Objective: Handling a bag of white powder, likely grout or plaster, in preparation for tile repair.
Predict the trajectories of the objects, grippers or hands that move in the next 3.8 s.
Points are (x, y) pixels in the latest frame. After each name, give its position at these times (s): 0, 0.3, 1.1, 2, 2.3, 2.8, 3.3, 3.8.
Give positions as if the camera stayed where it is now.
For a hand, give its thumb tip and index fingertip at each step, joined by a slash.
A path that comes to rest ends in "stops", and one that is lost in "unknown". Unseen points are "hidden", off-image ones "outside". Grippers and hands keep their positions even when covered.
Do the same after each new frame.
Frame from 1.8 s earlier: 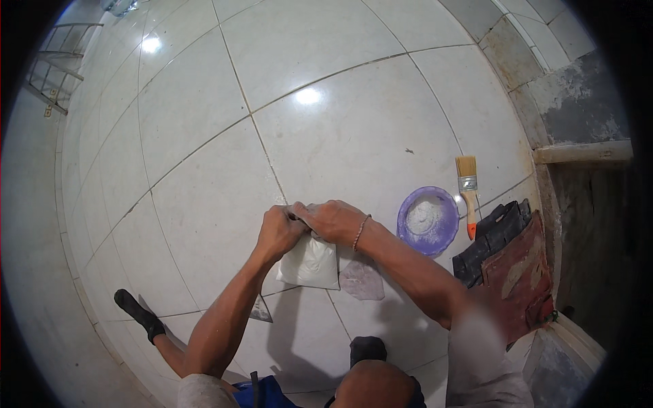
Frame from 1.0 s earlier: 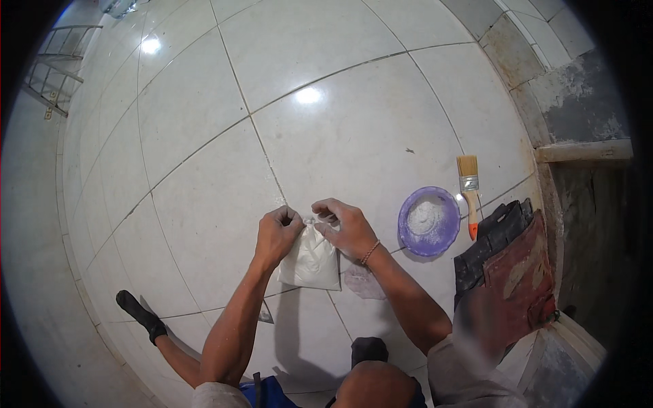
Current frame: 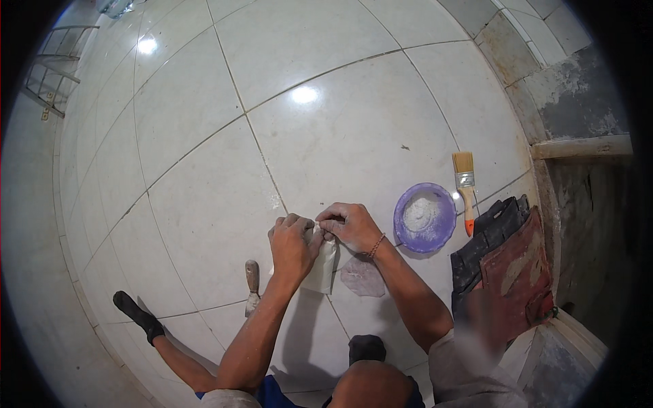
plastic bag of white powder: (316, 265) (317, 269) (315, 264) (306, 262) stops
left hand: (319, 232)/(311, 226) (324, 235)/(314, 228) (315, 228)/(307, 220) (300, 222)/(297, 214) (297, 232)/(293, 221) (300, 230)/(294, 223) (299, 226)/(294, 224) (289, 227)/(287, 228)
right hand: (323, 225)/(320, 221) (324, 227)/(323, 221) (320, 222)/(321, 211) (305, 228)/(307, 219) (305, 228)/(305, 219) (309, 225)/(308, 217) (308, 223)/(307, 218) (306, 217)/(310, 214)

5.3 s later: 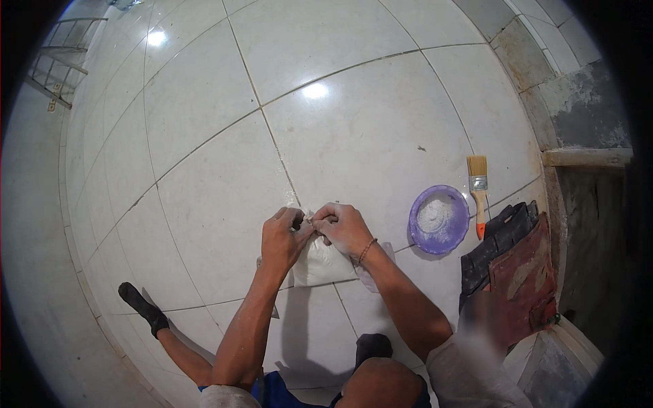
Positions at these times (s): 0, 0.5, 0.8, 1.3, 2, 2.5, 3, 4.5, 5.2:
left hand: (307, 223)/(299, 218) (301, 222)/(301, 229) (301, 223)/(300, 232) (306, 216)/(301, 228) (303, 224)/(304, 230) (308, 225)/(306, 225) (310, 221)/(308, 224) (315, 225)/(306, 208) (310, 225)/(309, 220)
right hand: (317, 223)/(317, 223) (310, 229)/(307, 218) (311, 226)/(310, 221) (312, 229)/(310, 220) (309, 226)/(298, 210) (309, 226)/(302, 217) (311, 226)/(313, 214) (318, 230)/(328, 220) (321, 222)/(327, 215)

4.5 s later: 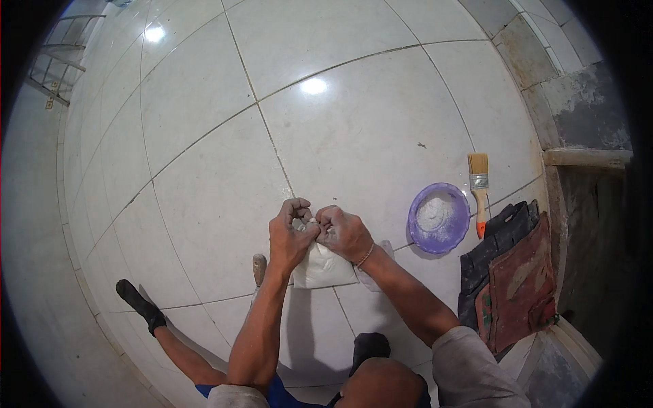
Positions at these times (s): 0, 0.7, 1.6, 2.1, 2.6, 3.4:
plastic bag of white powder: (321, 262) (322, 259) (320, 258) (322, 261) (321, 255) (369, 283)
left hand: (313, 221)/(305, 205) (309, 222)/(308, 217) (307, 217)/(303, 224) (313, 219)/(311, 222) (291, 257)/(281, 241) (336, 294)/(322, 261)
right hand: (317, 227)/(327, 217) (319, 219)/(326, 212) (317, 217)/(317, 200) (316, 222)/(309, 207) (336, 237)/(347, 210) (398, 271)/(400, 250)

